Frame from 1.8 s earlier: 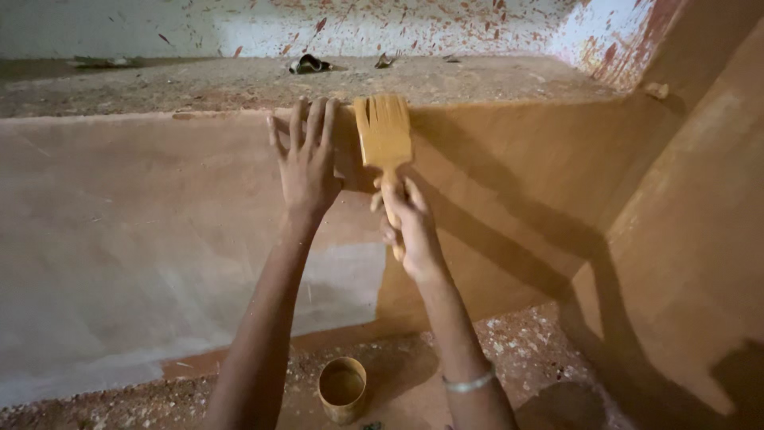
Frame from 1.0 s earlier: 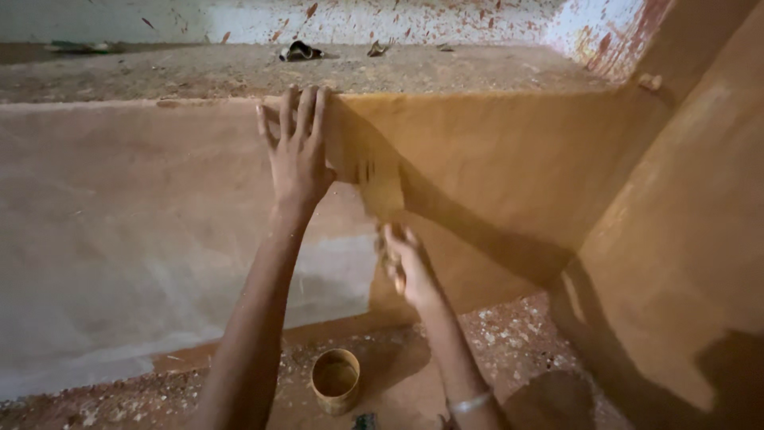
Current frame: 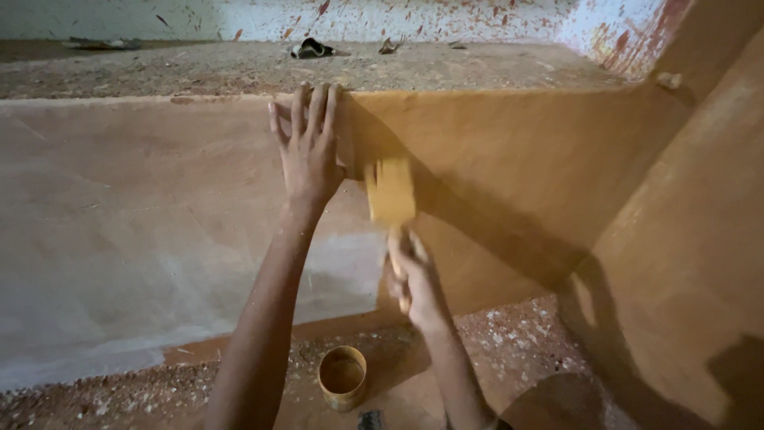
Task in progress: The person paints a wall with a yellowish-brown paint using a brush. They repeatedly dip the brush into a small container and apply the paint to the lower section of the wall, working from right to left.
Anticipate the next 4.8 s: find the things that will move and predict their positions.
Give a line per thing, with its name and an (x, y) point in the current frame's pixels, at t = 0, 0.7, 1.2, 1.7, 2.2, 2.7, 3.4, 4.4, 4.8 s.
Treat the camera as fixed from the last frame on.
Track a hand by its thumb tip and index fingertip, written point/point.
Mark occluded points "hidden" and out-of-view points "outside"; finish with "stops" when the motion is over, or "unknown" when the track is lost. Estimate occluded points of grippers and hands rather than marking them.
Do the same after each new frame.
wide paint-covered brush: (394, 219) (384, 279) (392, 167) (382, 288) (393, 163) (384, 261) (393, 278) (387, 254) (387, 144)
left hand: (335, 165)/(332, 88) (323, 168)/(325, 104) (346, 217)/(324, 155) (347, 223)/(328, 158) (337, 209)/(336, 157) (350, 229)/(337, 162) (347, 229)/(337, 163) (350, 224)/(337, 159) (348, 231)/(337, 162)
right hand: (393, 245)/(387, 243) (384, 286)/(380, 295) (401, 184)/(392, 194) (384, 291)/(381, 296) (402, 185)/(391, 192) (383, 269)/(381, 286) (395, 285)/(394, 293) (387, 259)/(387, 271) (392, 162)/(384, 172)

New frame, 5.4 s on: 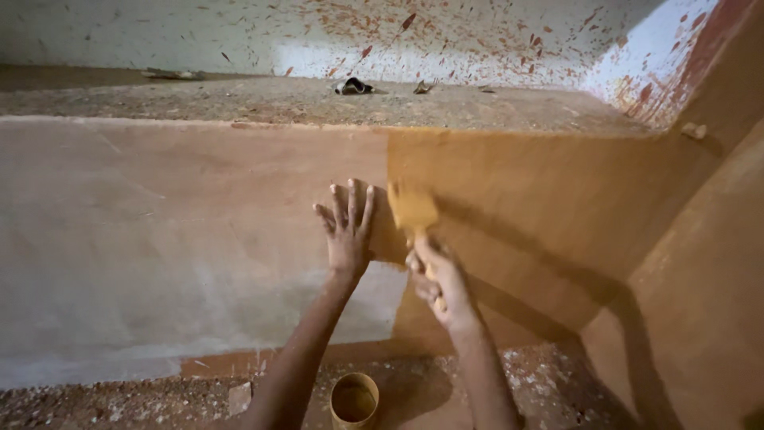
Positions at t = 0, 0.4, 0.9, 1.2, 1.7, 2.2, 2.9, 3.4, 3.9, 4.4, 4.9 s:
wide paint-covered brush: (418, 226) (414, 252) (436, 193) (436, 224) (423, 207) (414, 287) (406, 279) (411, 290) (400, 348) (410, 297) (400, 362)
left hand: (371, 249)/(371, 189) (371, 251)/(369, 190) (374, 252)/(369, 189) (371, 256)/(369, 193) (369, 249)/(370, 191) (370, 251)/(369, 191) (370, 286)/(371, 238) (369, 299)/(368, 252) stops
right hand: (424, 239)/(414, 251) (416, 264)/(407, 278) (443, 214)/(428, 223) (439, 237)/(426, 247) (431, 218)/(416, 231) (417, 299)/(412, 308) (406, 291)/(396, 302) (418, 311)/(407, 306) (406, 359)/(396, 358) (414, 321)/(402, 316) (394, 377)/(397, 385)

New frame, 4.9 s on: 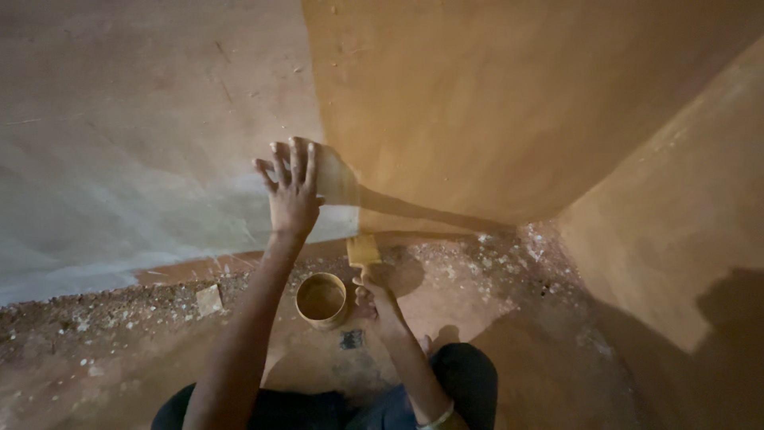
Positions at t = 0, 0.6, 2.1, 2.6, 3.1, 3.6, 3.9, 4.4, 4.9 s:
wide paint-covered brush: (365, 263) (364, 236) (364, 250) (361, 179) (360, 222) (363, 252) (368, 219) (369, 258) (378, 224)
left hand: (323, 196)/(310, 144) (322, 196)/(309, 144) (323, 203)/(315, 146) (323, 205)/(313, 148) (323, 206)/(315, 148) (316, 200)/(318, 150) (319, 204)/(318, 154) (318, 204)/(318, 154) (320, 230)/(324, 187)
right hand: (359, 278)/(362, 286) (362, 267)/(353, 260) (361, 272)/(353, 269) (372, 231)/(361, 219) (363, 251)/(356, 251) (366, 273)/(360, 277) (374, 252)/(364, 243) (369, 277)/(362, 278) (383, 268)/(373, 249)

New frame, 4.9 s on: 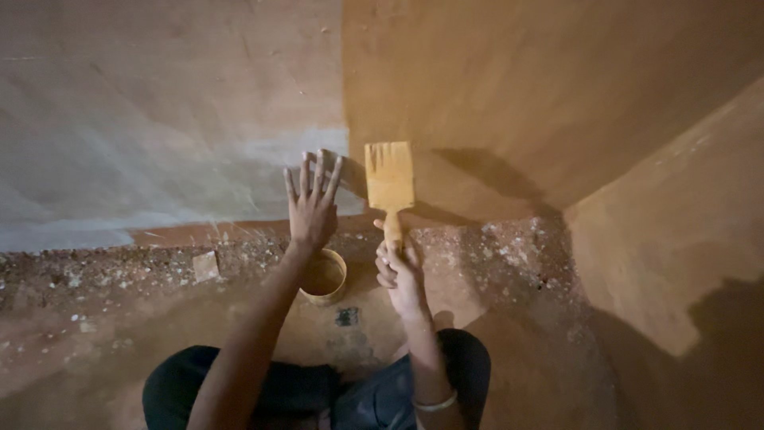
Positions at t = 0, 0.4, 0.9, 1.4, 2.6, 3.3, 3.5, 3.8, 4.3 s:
wide paint-covered brush: (392, 203) (369, 253) (381, 216) (379, 215) (393, 217) (381, 224) (372, 257) (378, 225) (372, 246)
left hand: (329, 204)/(338, 160) (323, 215)/(344, 172) (325, 221)/(342, 179) (325, 231)/(343, 186) (338, 242)/(342, 195) (350, 242)/(342, 198) (355, 241)/(343, 202) (354, 263)/(339, 210) (359, 260)/(343, 208)
right hand: (392, 248)/(384, 229) (365, 263)/(366, 260) (382, 253)/(372, 244) (382, 252)/(373, 240) (396, 249)/(381, 249) (384, 254)/(373, 253) (372, 259)/(365, 272) (383, 253)/(371, 251) (373, 258)/(366, 267)

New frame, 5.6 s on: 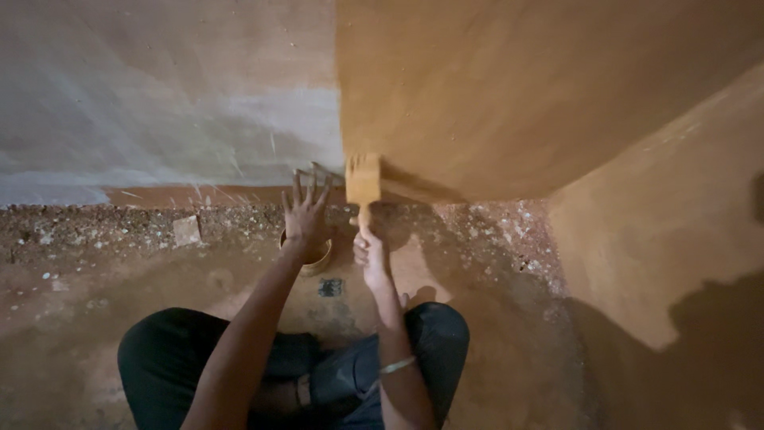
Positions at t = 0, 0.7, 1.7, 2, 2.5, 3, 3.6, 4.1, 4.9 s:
wide paint-covered brush: (363, 199) (364, 204) (364, 204) (369, 196) (367, 195) (362, 215) (361, 223) (359, 218) (361, 233)
left hand: (341, 233)/(328, 178) (339, 229)/(332, 178) (337, 230)/(331, 182) (339, 230)/(333, 181) (338, 235)/(330, 181) (337, 231)/(332, 183) (338, 209)/(335, 173) (336, 227)/(332, 182) (333, 227)/(331, 176)
right hand: (364, 227)/(354, 224) (366, 231)/(355, 228) (362, 226)/(357, 229) (368, 227)/(358, 220) (369, 231)/(358, 224) (358, 234)/(351, 230) (357, 236)/(351, 234) (356, 236)/(350, 236) (356, 241)/(348, 242)

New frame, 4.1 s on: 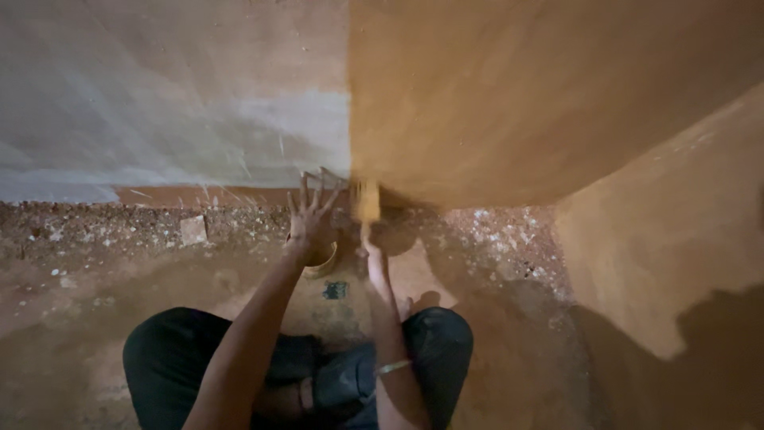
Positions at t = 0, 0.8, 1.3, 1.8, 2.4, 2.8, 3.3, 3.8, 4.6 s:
wide paint-covered brush: (366, 217) (368, 233) (383, 170) (387, 161) (374, 184) (375, 155) (387, 129) (368, 224) (371, 224)
left hand: (344, 227)/(341, 181) (341, 226)/(340, 175) (343, 177)/(333, 109) (336, 168)/(338, 109) stops
right hand: (363, 235)/(358, 235) (363, 240)/(355, 242) (384, 208)/(372, 199) (387, 208)/(373, 193) (375, 211)/(363, 213) (376, 196)/(361, 188) (388, 186)/(372, 175) (362, 240)/(351, 237) (366, 233)/(361, 234)

